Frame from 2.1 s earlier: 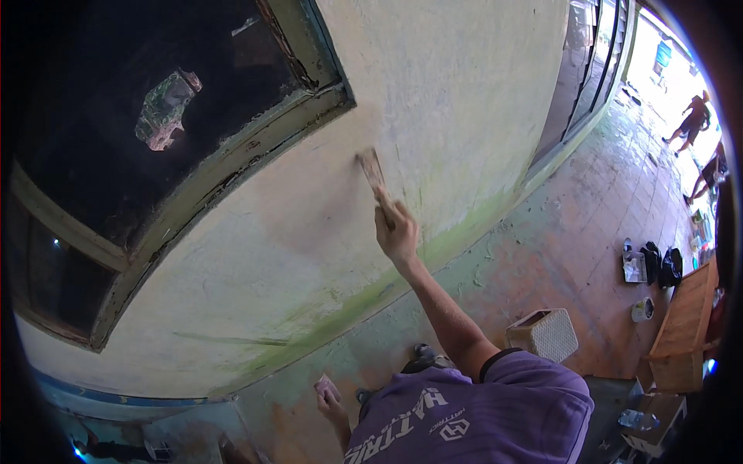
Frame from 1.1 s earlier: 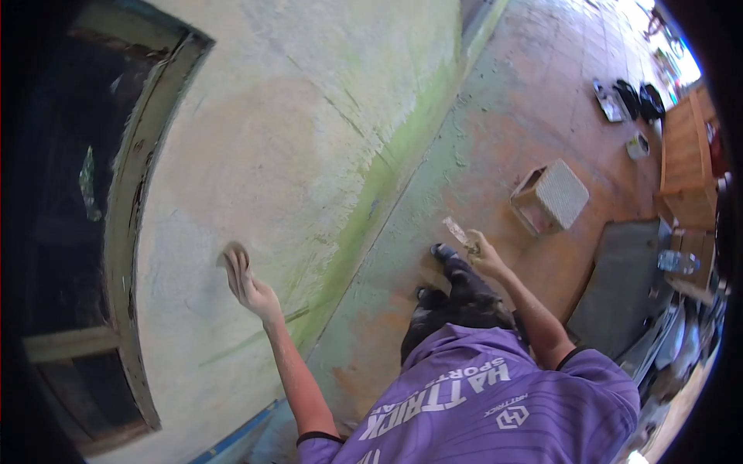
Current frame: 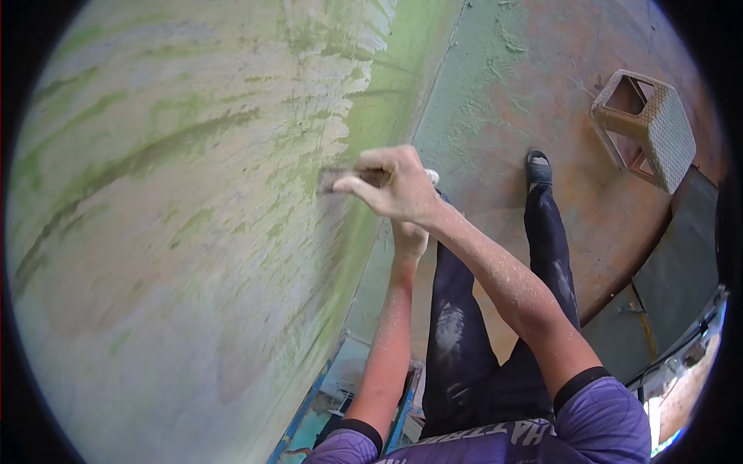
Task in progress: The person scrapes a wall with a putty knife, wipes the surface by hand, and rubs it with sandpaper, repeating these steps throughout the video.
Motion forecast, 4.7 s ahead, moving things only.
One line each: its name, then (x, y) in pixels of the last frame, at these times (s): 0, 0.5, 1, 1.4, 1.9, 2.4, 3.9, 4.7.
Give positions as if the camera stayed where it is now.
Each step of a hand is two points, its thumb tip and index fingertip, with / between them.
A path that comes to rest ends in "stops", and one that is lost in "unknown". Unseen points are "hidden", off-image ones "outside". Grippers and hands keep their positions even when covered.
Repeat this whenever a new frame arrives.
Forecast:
metal putty knife: (360, 180) (374, 165) (339, 181) (322, 175) (357, 175) (384, 168) (365, 115) (380, 134)
piece of sandpaper: (431, 177) (449, 186) (434, 188) (435, 184) (440, 188) (456, 196) (442, 140) (447, 153)
left hand: (433, 202)/(417, 176) (439, 173)/(430, 147) (410, 165)/(411, 171) (413, 170)/(410, 156) (430, 182)/(427, 170) (447, 191)/(445, 177) (435, 146)/(428, 126) (452, 162)/(447, 146)
right hand: (338, 188)/(362, 182) (348, 173)/(372, 172) (304, 192)/(346, 188) (287, 189)/(322, 183) (326, 190)/(358, 190) (355, 178)/(376, 179) (334, 129)/(367, 132) (360, 144)/(383, 142)

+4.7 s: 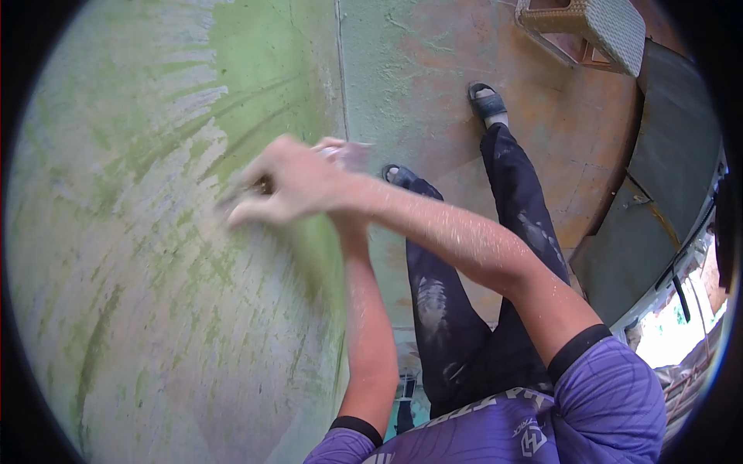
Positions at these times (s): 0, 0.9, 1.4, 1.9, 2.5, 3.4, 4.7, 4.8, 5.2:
metal putty knife: (258, 189) (252, 192) (231, 183) (225, 167) (269, 307) hidden (473, 175) (410, 157) (302, 191)
piece of sandpaper: (352, 154) (363, 161) (345, 156) (353, 144) (462, 269) (533, 365) (576, 181) hidden hidden
left hand: (361, 162)/(349, 147) (357, 164)/(340, 149) (347, 158)/(331, 143) (340, 148)/(322, 132) (378, 242)/(349, 220) (512, 374)/(515, 363) (529, 168)/(497, 153) (459, 130)/(450, 123) (327, 178)/(335, 170)
right hand: (239, 217)/(269, 190) (237, 218)/(268, 193) (210, 213)/(265, 187) (195, 201)/(246, 175) (259, 338)/(277, 298) unknown

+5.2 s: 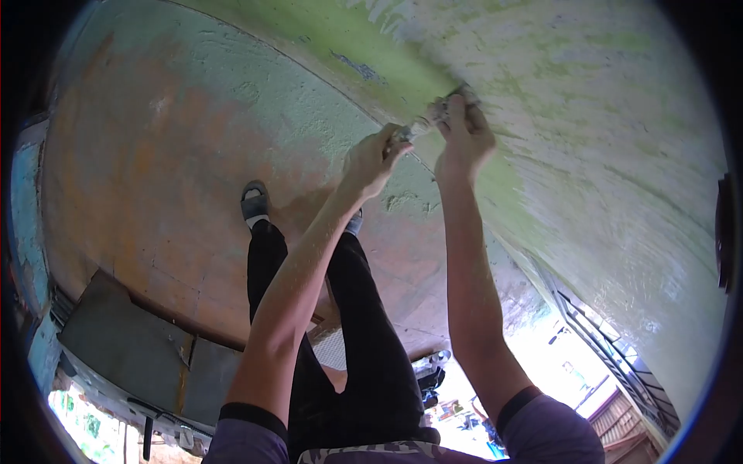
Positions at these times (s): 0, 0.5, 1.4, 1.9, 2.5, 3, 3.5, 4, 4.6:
metal putty knife: (423, 124) (408, 125) (435, 130) (435, 144) (437, 147) (442, 146) (429, 131) (398, 123) (401, 121)
left hand: (409, 144)/(395, 139) (403, 145)/(388, 143) (421, 153)/(400, 152) (421, 162)/(401, 163) (426, 170)/(404, 170) (429, 171)/(408, 164) (411, 153)/(390, 150) (388, 145)/(369, 144) (395, 140)/(374, 138)
right hand: (454, 98)/(450, 94) (433, 101)/(431, 105) (467, 107)/(462, 108) (470, 115)/(463, 118) (469, 125)/(462, 127) (476, 128)/(466, 131) (463, 106)/(454, 126) (430, 101)/(423, 115) (433, 93)/(428, 100)

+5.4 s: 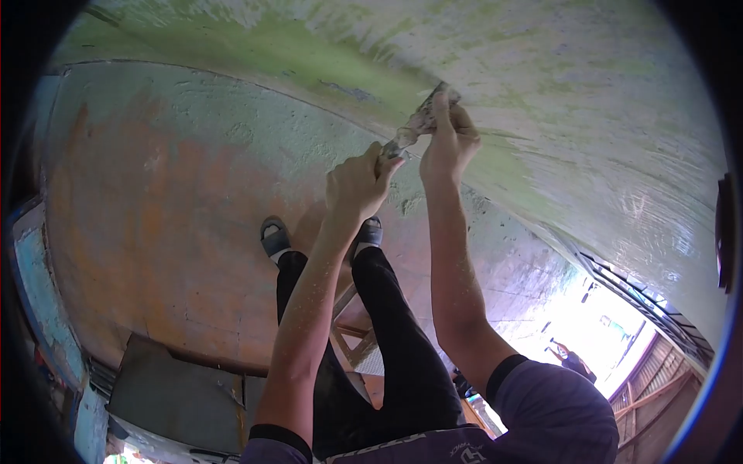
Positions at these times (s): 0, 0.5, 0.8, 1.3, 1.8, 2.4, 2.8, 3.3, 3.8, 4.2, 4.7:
metal putty knife: (409, 133) (384, 131) (379, 127) (362, 125) (369, 117) (396, 138) (416, 141) (394, 136) (371, 128) (359, 120) (347, 115)
left hand: (394, 158)/(372, 162) (377, 152)/(359, 157) (370, 150)/(352, 158) (361, 146)/(342, 155) (366, 142)/(346, 148) (391, 159)/(371, 164) (407, 163)/(385, 168) (392, 155)/(374, 161) (367, 149)/(348, 157) (353, 139)/(335, 147) (345, 137)/(328, 145)
right hand: (429, 99)/(425, 115) (406, 96)/(405, 110) (400, 89)/(404, 115) (382, 91)/(383, 108) (393, 77)/(389, 93) (423, 102)/(417, 115) (443, 104)/(437, 107) (422, 96)/(418, 106) (393, 88)/(391, 95) (380, 77)/(376, 86) (371, 72)/(367, 81)

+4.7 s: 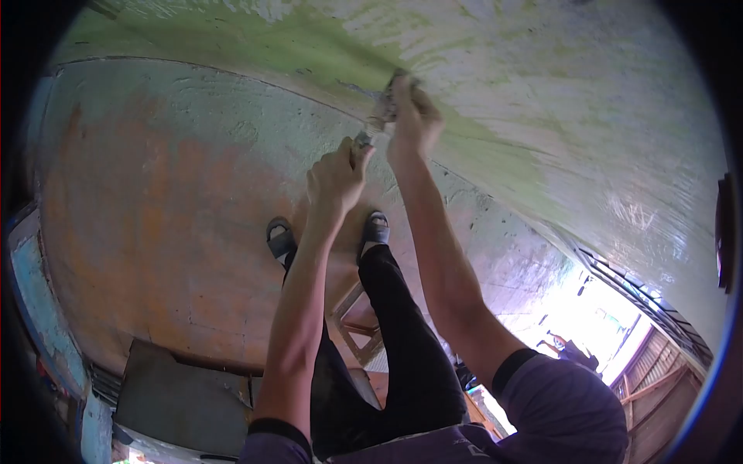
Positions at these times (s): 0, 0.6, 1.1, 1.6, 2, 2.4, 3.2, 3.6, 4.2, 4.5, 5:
metal putty knife: (376, 122) (362, 110) (349, 109) (330, 107) (337, 91) (306, 102) (317, 101) (327, 107) (291, 92) (287, 77) (297, 83)
left hand: (373, 144)/(353, 151) (354, 131)/(334, 141) (341, 132)/(325, 142) (325, 131)/(312, 142) (314, 121)/(300, 133) (303, 122)/(296, 134) (308, 123)/(299, 137) (314, 131)/(302, 145) (281, 113)/(270, 129) (278, 104)/(267, 117) (290, 106)/(277, 116)
right hand: (403, 78)/(398, 87) (384, 59)/(380, 66) (368, 61)/(366, 69) (349, 66)/(349, 74) (348, 45)/(342, 57) (327, 56)/(327, 64) (341, 61)/(340, 75) (346, 58)/(340, 71) (310, 45)/(307, 63) (305, 37)/(300, 48) (319, 33)/(312, 43)

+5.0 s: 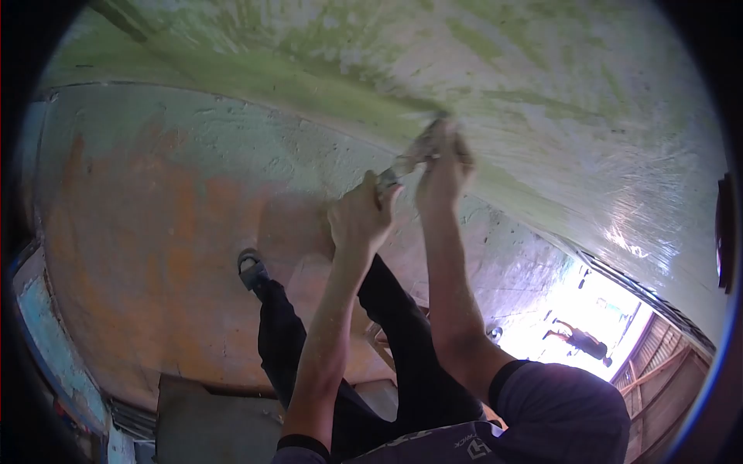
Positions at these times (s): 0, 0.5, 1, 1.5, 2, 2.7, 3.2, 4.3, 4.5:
metal putty knife: (406, 162) (379, 161) (366, 149) (408, 139) (384, 155) (353, 151) (385, 152) (525, 427) (544, 418)
left hand: (393, 181)/(372, 184) (373, 181)/(357, 186) (365, 167)/(347, 170) (399, 162)/(375, 161) (371, 174)/(352, 179) (352, 168)/(336, 171) (363, 186)/(339, 187) outside outside
right hand: (441, 123)/(429, 129) (402, 130)/(398, 141) (390, 112)/(383, 121) (450, 112)/(435, 116) (412, 113)/(399, 140) (385, 110)/(375, 125) (448, 107)/(420, 121) (559, 404)/(551, 403) (574, 396)/(562, 396)

